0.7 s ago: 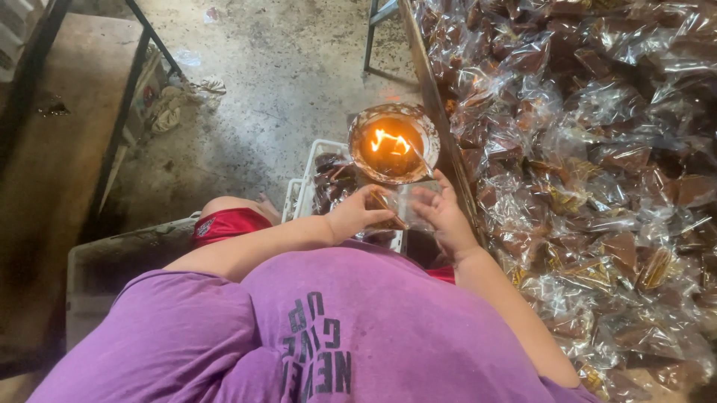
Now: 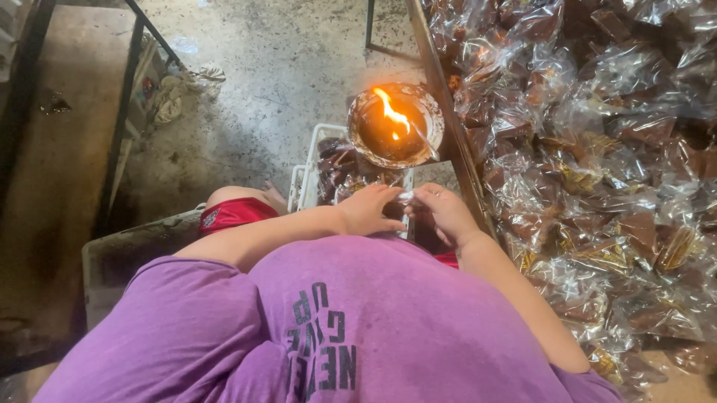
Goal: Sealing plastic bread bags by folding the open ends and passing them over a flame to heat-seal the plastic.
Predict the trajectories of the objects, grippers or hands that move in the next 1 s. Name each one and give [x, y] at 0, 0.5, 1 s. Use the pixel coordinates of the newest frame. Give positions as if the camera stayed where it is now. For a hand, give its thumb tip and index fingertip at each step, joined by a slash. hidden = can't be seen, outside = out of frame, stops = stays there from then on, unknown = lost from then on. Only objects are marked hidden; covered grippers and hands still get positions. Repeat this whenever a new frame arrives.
clear plastic bag of brown bread: [400, 204] [394, 171] [391, 185]
left hand: [404, 224]/[401, 196] [405, 169]/[407, 172] [401, 201]/[397, 173]
right hand: [418, 189]/[416, 194] [450, 169]/[447, 166] [418, 184]/[414, 187]

